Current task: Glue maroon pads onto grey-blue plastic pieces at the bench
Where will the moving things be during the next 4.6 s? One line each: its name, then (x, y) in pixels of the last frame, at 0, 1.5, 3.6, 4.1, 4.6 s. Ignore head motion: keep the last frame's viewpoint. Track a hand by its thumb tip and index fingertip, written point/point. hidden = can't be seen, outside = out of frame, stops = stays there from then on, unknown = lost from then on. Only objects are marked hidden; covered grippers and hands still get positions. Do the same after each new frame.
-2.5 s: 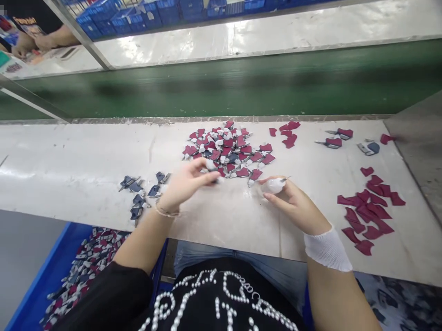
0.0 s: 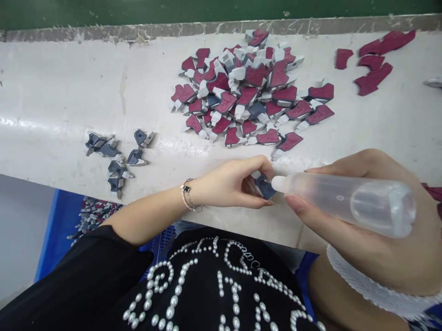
clear glue bottle with needle tip: (349, 200) (372, 222) hidden (366, 235) (332, 195)
right hand: (287, 192)/(321, 197) (310, 213)/(326, 206) unknown

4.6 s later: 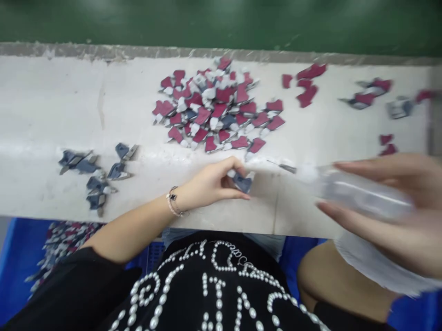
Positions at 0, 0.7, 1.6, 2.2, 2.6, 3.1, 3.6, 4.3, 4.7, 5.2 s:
clear glue bottle with needle tip: (290, 185) (274, 165) stops
grey-blue plastic piece: (242, 182) (244, 187) (246, 179) (245, 178) (247, 180) (250, 184) (251, 191) (253, 195) (257, 202) (258, 203)
maroon pad: hidden hidden (276, 206) (250, 190) (251, 186) (250, 189) (251, 197) (251, 203) (252, 212) (253, 213)
left hand: (250, 199)/(244, 179) (252, 204)/(242, 184) (255, 195)/(242, 178) (251, 192)/(242, 178) (253, 191)/(245, 182) (255, 200)/(246, 187) (255, 217)/(247, 196) (253, 218)/(246, 201) (253, 221)/(249, 214) (253, 225)/(250, 212)

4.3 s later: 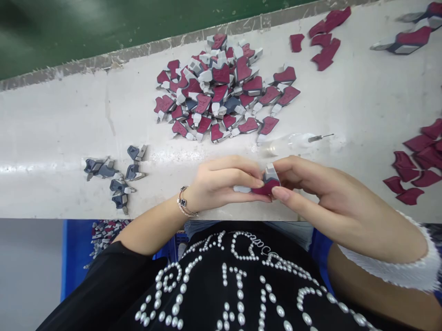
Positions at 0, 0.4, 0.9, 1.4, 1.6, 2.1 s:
grey-blue plastic piece: (267, 180) (272, 187) (273, 188) (271, 186) (271, 184) (263, 180)
maroon pad: (265, 188) (267, 199) (269, 199) (267, 198) (268, 196) (267, 188)
left hand: (270, 205)/(259, 187) (270, 208)/(264, 200) (270, 213)/(264, 198) (269, 212)/(263, 197) (272, 212)/(263, 195) (272, 198)/(258, 182)
right hand: (269, 193)/(262, 185) (269, 191)/(272, 197) (280, 198)/(272, 200) (277, 192)/(273, 200) (275, 188)/(272, 197) (274, 191)/(266, 189)

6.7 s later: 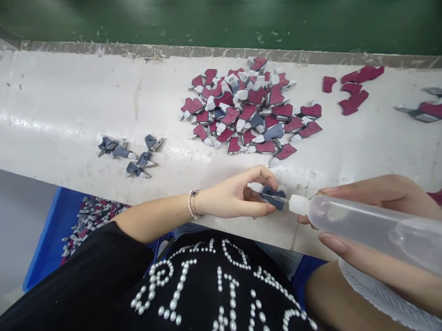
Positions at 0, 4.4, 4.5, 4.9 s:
clear glue bottle with needle tip: (373, 228) (348, 246) (346, 245) (369, 245)
grey-blue plastic piece: (274, 198) (266, 207) stops
left hand: (281, 215)/(275, 191) (274, 226)/(270, 202) stops
right hand: (315, 226)/(326, 203) (318, 247)/(315, 222) (328, 244)/(316, 226) unknown

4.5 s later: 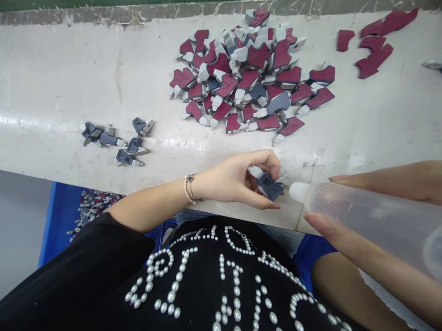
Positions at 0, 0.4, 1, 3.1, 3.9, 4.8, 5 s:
clear glue bottle with needle tip: (378, 222) (403, 220) (434, 218) hidden (314, 168) stops
grey-blue plastic piece: (270, 188) (270, 187) (268, 179) hidden (277, 204) (289, 221) (293, 228)
maroon pad: hidden hidden hidden outside (284, 218) (292, 230) (296, 238)
left hand: (278, 208)/(274, 182) (278, 209)/(274, 182) (290, 210)/(267, 170) unknown

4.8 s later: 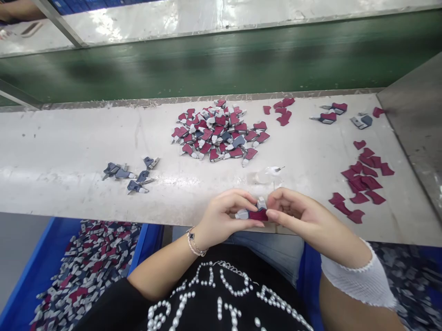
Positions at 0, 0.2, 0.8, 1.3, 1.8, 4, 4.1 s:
grey-blue plastic piece: (255, 210) (256, 211) (260, 213) (261, 216) (263, 214) hidden hidden
maroon pad: (258, 215) (259, 218) (261, 220) (263, 223) (264, 221) hidden hidden
left hand: (266, 231)/(258, 213) (267, 234)/(259, 214) (269, 237)/(262, 215) (270, 241)/(264, 219) (272, 238)/(265, 216) unknown
right hand: (263, 209)/(266, 214) (264, 208)/(265, 220) (268, 209)/(265, 221) (269, 214)/(270, 226) (272, 213)/(268, 220) unknown

